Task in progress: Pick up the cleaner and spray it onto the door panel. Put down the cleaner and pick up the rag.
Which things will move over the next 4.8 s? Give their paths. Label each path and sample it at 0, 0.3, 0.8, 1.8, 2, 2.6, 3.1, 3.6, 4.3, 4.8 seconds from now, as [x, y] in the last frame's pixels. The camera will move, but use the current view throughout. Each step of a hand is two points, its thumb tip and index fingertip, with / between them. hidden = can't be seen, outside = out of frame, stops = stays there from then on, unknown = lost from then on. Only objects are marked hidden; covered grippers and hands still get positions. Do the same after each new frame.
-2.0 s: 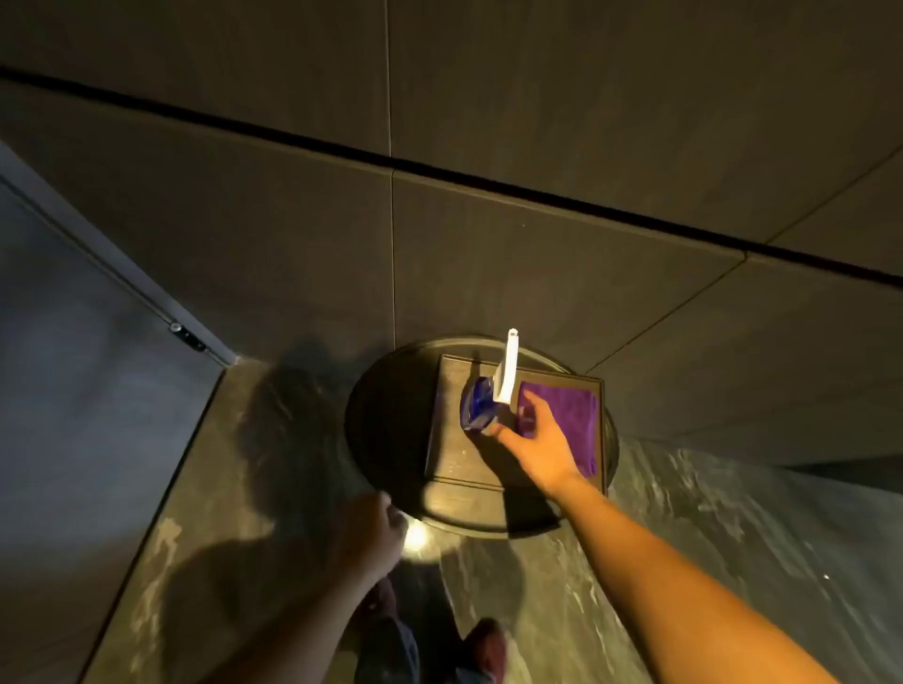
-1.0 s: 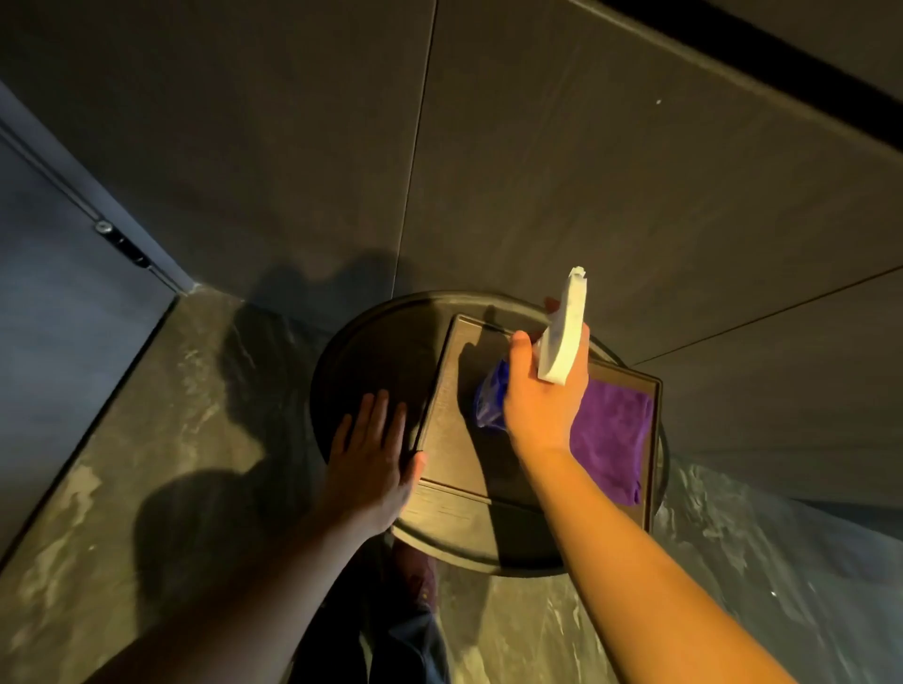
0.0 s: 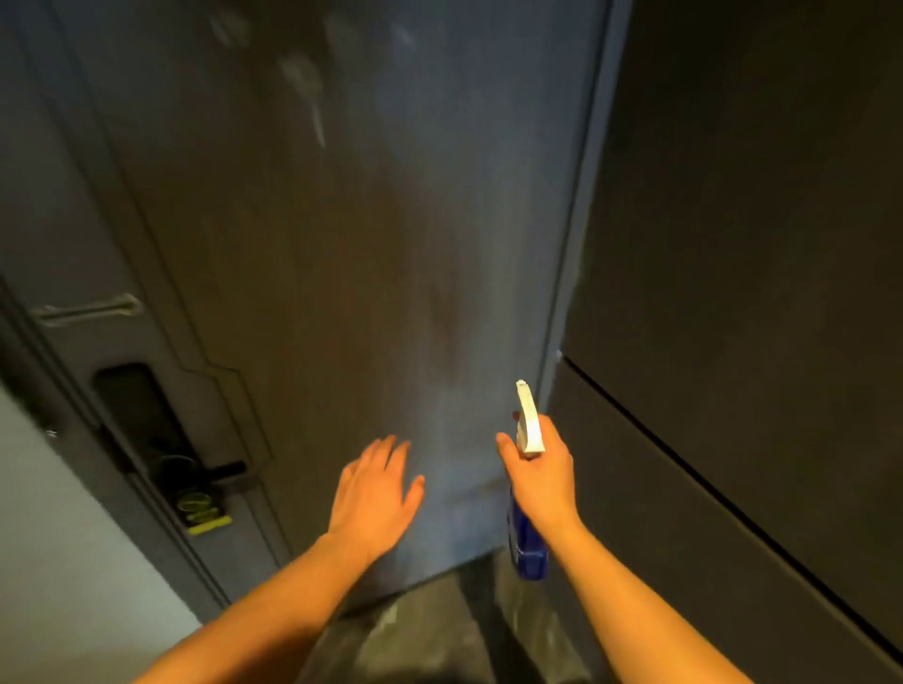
blue spray bottle with white trigger: [528, 491] [406, 339] [288, 198] [402, 182] [397, 190] [350, 271] [441, 420] [621, 663] outside outside
left hand: [419, 478]/[402, 450] [283, 302]/[259, 268] [212, 153]/[151, 86] [248, 163]/[171, 102] [248, 163]/[173, 101] [271, 250]/[231, 195] [379, 432]/[373, 406] [525, 660]/[514, 639] outside outside
right hand: [500, 439]/[511, 427] [382, 289]/[386, 278] [256, 136]/[251, 124] [388, 119]/[390, 121] [379, 133]/[381, 137] [329, 232]/[332, 224] [430, 385]/[435, 367] [609, 609]/[622, 608] outside outside

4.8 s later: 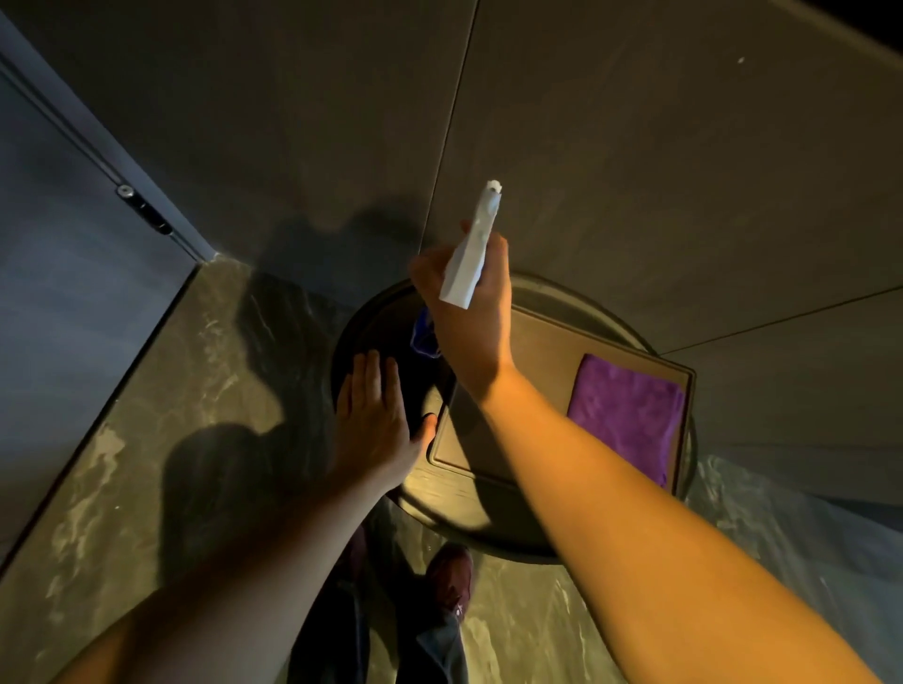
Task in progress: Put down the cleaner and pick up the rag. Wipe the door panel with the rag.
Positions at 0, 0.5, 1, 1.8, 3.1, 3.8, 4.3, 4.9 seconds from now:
purple rag: [626, 416] [626, 416] [625, 432] outside hidden hidden hidden hidden
left hand: [433, 412]/[388, 356] [553, 406]/[543, 368] [594, 393]/[603, 368] [622, 455]/[626, 446] unknown
right hand: [420, 269]/[461, 246] [636, 405]/[641, 390] [659, 416]/[650, 389] [825, 462]/[825, 420] unknown

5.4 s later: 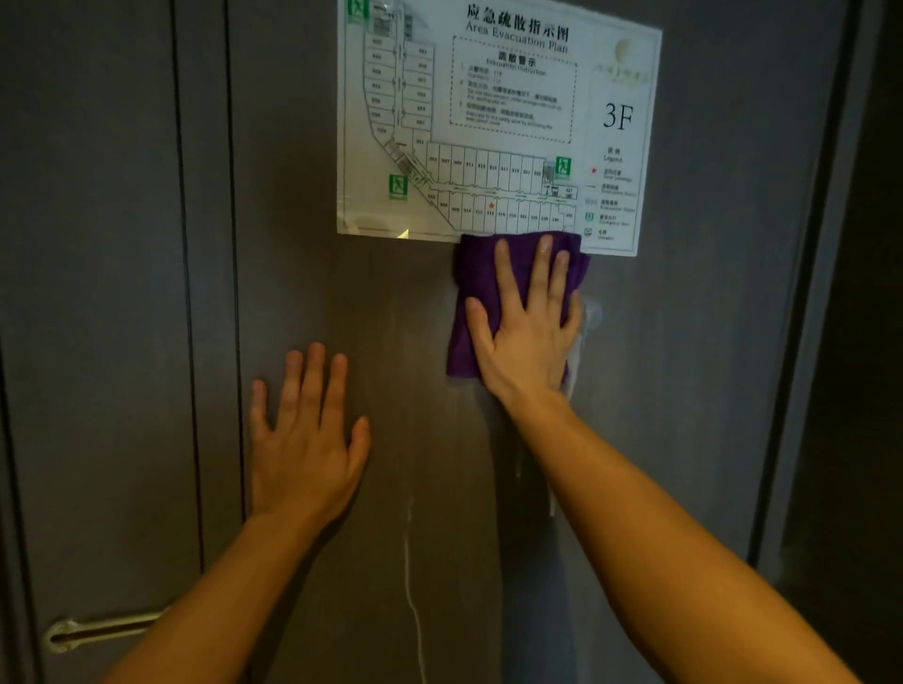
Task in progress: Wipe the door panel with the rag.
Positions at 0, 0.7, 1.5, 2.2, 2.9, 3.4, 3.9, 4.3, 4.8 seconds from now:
purple rag: [515, 307] [524, 475] [563, 434] [491, 513] [423, 557] [447, 649] [427, 652] outside outside
left hand: [360, 416]/[329, 354] [382, 433]/[340, 368] [383, 435]/[342, 368] [369, 483]/[345, 420] [329, 571]/[299, 522] [338, 614]/[303, 566] outside outside outside
right hand: [477, 302]/[511, 249] [515, 473]/[523, 425] [525, 433]/[561, 388] [472, 521]/[492, 465] [384, 575]/[400, 521] [428, 663]/[441, 604] [385, 661]/[411, 610] outside outside

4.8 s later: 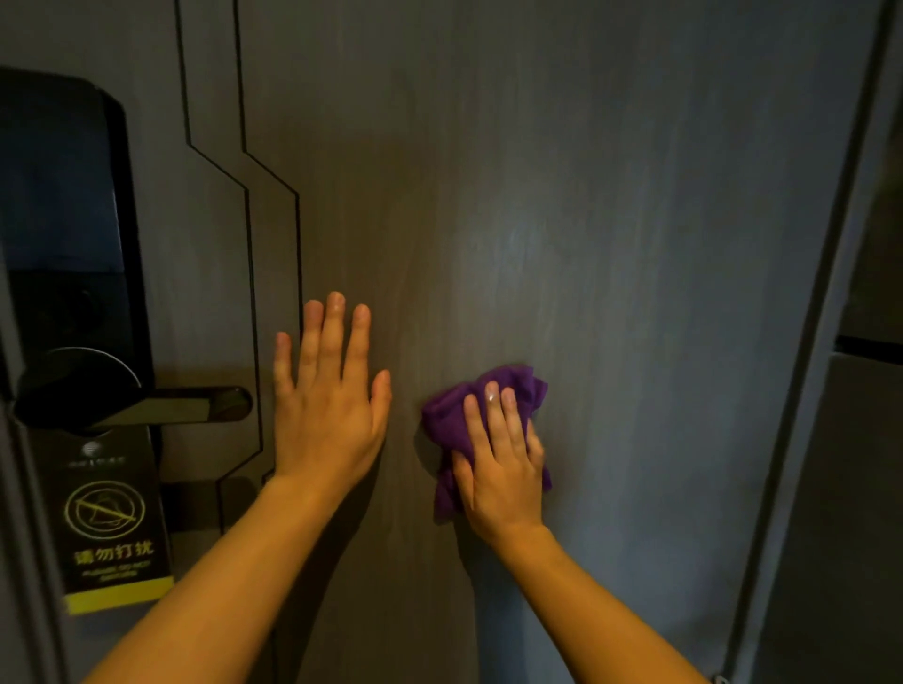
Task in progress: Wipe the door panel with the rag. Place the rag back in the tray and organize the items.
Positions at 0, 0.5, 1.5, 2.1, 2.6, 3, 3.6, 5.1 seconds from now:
purple rag: [487, 437] [543, 218] [534, 457] outside hidden hidden hidden hidden
left hand: [380, 372]/[352, 307] [381, 374]/[351, 307] [427, 408]/[406, 374] outside unknown
right hand: [458, 449]/[475, 391] [519, 214]/[545, 162] [518, 458]/[527, 412] outside/[895, 418] unknown

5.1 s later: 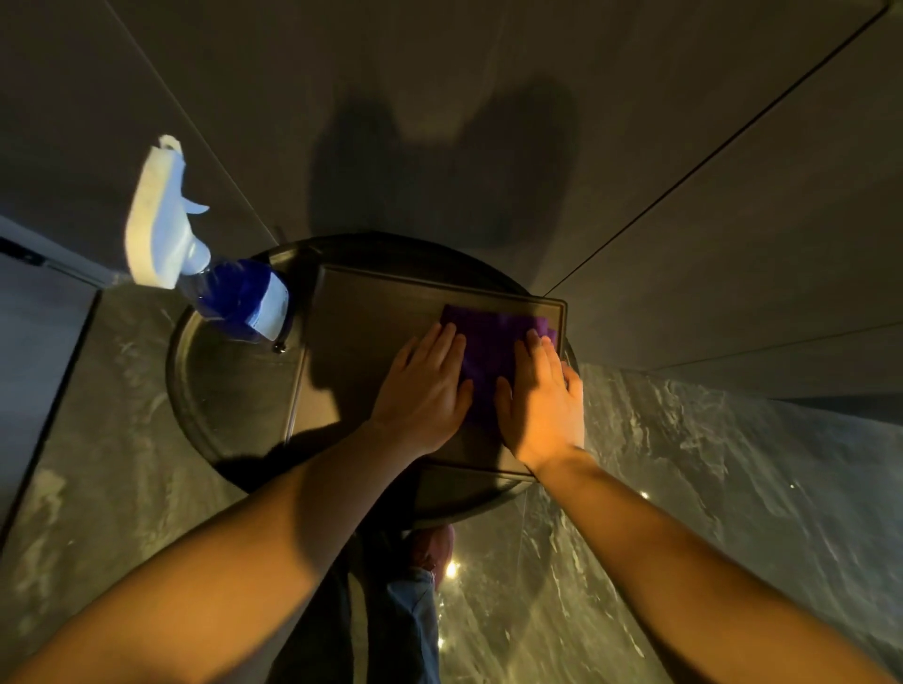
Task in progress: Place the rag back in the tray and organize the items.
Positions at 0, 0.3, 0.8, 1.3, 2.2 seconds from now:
blue spray bottle with white trigger: [206, 271] [206, 271] [206, 271] [203, 267] [341, 294]
left hand: [471, 378]/[457, 335] [396, 391]/[390, 365] [238, 424]/[225, 398] [242, 435]/[223, 385] [244, 432]/[225, 384]
right hand: [504, 382]/[525, 346] [463, 388]/[472, 365] [304, 360]/[325, 344] [165, 301]/[203, 265] [309, 325]/[337, 288]

